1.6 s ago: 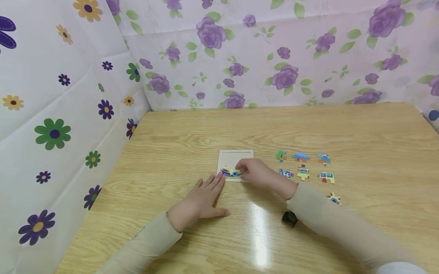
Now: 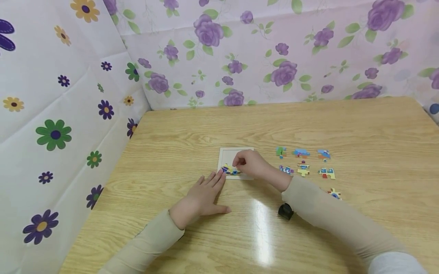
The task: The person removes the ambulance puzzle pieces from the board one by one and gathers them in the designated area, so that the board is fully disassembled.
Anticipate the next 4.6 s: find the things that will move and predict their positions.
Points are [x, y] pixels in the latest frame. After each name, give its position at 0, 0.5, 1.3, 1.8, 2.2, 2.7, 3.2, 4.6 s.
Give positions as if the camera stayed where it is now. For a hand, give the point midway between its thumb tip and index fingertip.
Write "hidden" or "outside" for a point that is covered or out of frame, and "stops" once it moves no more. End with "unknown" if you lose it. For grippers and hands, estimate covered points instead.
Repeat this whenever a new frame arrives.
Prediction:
yellow puzzle piece with blue wheel: [233, 171] [243, 172] [270, 175] [287, 180] [301, 184] [311, 193] [311, 195] hidden
right hand: [233, 166] [243, 166] [270, 168] [286, 173] [300, 177] [308, 185] [308, 184] [249, 167]

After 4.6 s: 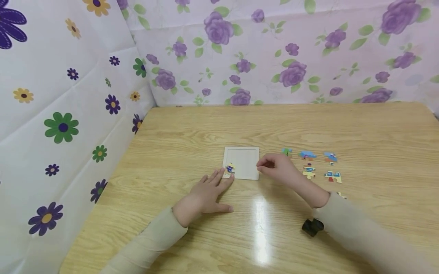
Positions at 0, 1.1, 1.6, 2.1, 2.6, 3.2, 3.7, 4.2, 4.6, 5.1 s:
yellow and dark blue corner puzzle piece: [230, 168] [231, 169] [230, 169] [228, 171] [229, 171] [248, 169] [268, 172] [291, 182] [296, 190] hidden
right hand: [255, 167] [232, 165] [230, 164] [227, 165] [227, 166] [245, 162] [263, 164] [286, 174] [290, 181] unknown

